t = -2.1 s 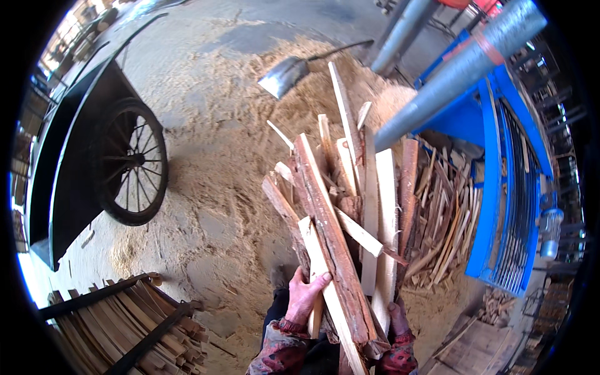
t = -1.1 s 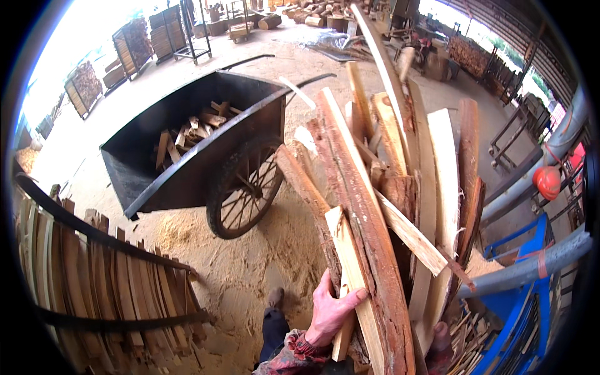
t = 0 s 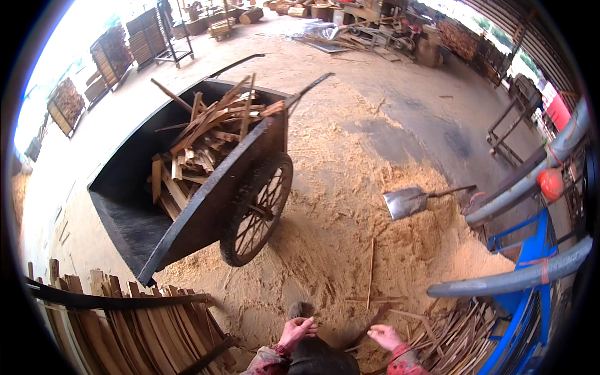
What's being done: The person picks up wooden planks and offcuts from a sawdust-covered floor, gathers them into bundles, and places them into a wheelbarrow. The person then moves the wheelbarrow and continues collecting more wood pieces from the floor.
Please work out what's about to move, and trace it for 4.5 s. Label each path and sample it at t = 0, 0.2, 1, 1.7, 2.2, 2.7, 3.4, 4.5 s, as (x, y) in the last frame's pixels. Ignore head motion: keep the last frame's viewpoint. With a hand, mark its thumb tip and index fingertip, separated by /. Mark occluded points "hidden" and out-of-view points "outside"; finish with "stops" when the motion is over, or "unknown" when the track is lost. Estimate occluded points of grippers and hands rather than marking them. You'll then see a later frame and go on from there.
bundle of thin wood strips: hidden hidden hidden hidden (368, 286) (368, 291) (361, 314) (372, 328)
short thin pale stick: hidden hidden (344, 352) (344, 352) (344, 352) (391, 329) (401, 301) (397, 345)
long pale wood strip: hidden hidden (410, 311) (410, 311) (410, 311) (410, 311) (398, 315) (370, 334)
left hand: (312, 318)/(314, 322) (341, 322)/(339, 323) (361, 349)/(358, 351) (349, 340)/(345, 339) (365, 298)/(356, 291) (364, 302)/(360, 290) (356, 330)/(351, 328) (375, 328)/(371, 326)
right hand: (368, 334)/(373, 329) (376, 355)/(378, 353) outside (362, 371)/(360, 374) (348, 346)/(351, 351) (390, 320)/(394, 320) (390, 313)/(393, 311) (424, 342)/(428, 344)

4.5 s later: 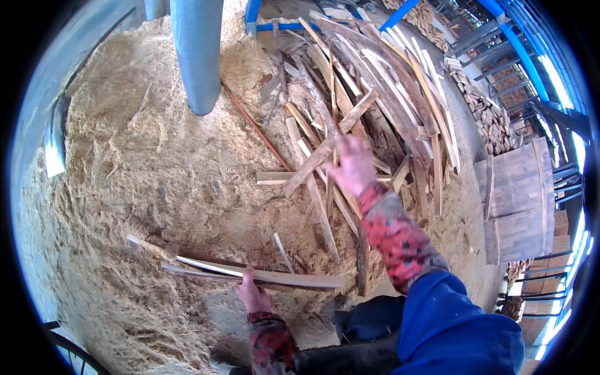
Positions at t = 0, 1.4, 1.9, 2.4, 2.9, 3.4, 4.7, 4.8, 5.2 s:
bundle of thin wood strips: (246, 272) (254, 259) (256, 258) (258, 258) (274, 234) (268, 232) (282, 229) (283, 229) (283, 223)
long pale wood strip: (262, 276) (270, 269) (271, 267) (274, 270) hidden hidden hidden hidden hidden
long gray bark strip: (317, 98) (273, 211) (273, 211) (273, 211) (273, 211) hidden hidden hidden hidden
wide tan plank: (336, 89) (337, 95) (349, 111) (350, 159) stops
dark brown bark slat: hidden (361, 228) (361, 228) (361, 220) (358, 217) (338, 224) (320, 200) (320, 200) hidden
left hand: (248, 267)/(244, 266) (269, 264)/(263, 266) (270, 260)/(260, 262) (271, 261)/(263, 260) (291, 244)/(279, 240) (279, 243)/(272, 243) stops
right hand: (329, 155)/(339, 144) (351, 139)/(365, 119) (363, 164)/(371, 156) (369, 200)/(379, 198) (353, 206)/(351, 208) (340, 243)/(347, 244) (337, 214)/(339, 203) (337, 216)/(337, 205) (328, 226)/(342, 221)

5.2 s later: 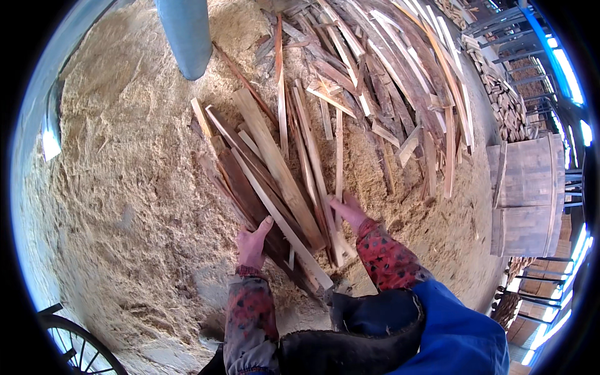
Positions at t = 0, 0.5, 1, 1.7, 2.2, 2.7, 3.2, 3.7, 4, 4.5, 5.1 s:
bundle of thin wood strips: (279, 192) (276, 197) (279, 207) (302, 264) (309, 313) (154, 360) hidden hidden hidden hidden hidden
wide tan plank: (278, 169) (274, 172) (275, 181) (291, 240) (245, 331) hidden hidden hidden hidden hidden hidden
left hand: (270, 218)/(264, 212) (259, 212)/(259, 207) (257, 218)/(263, 215) (286, 292)/(282, 273) outside/(291, 367) unknown
right hand: (327, 198)/(343, 193) (311, 214)/(319, 202) (311, 218)/(327, 213) (331, 287)/(330, 270) outside/(342, 346) unknown

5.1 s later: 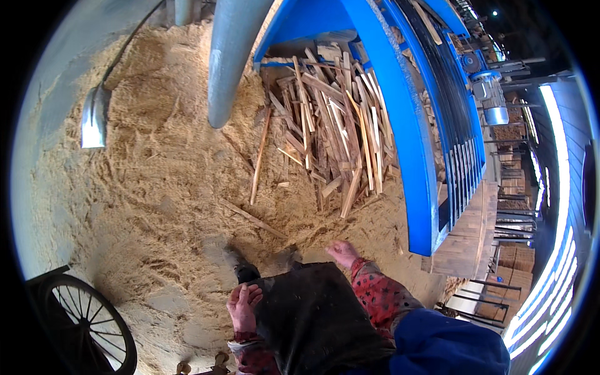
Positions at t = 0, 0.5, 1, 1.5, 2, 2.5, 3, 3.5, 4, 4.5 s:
bark-edged plank: (352, 192) (352, 192) (345, 201) (320, 186) (311, 180) (258, 160) (258, 157) (270, 164) (287, 149) (312, 155)
long yellow plank: hidden (348, 147) (348, 147) (348, 147) (317, 146) (307, 145) (377, 119) (357, 152) (342, 134) (339, 132)
left hand: (244, 287)/(247, 284) (253, 232)/(252, 232) (301, 216)/(298, 214) (319, 208)/(313, 205) (301, 205)/(299, 199) (260, 180)/(248, 173) (261, 183)/(255, 180) (274, 185)/(269, 181) (293, 175)/(287, 167) (319, 181)/(312, 172)
right hand: (325, 249)/(329, 245) (353, 200)/(361, 196) (341, 207)/(345, 207) (318, 229)/(322, 214) (347, 189)/(352, 180) (352, 169)/(356, 160) (358, 133)/(367, 128) (339, 126)/(351, 122) (374, 145)/(380, 147) (362, 150)/(372, 149)

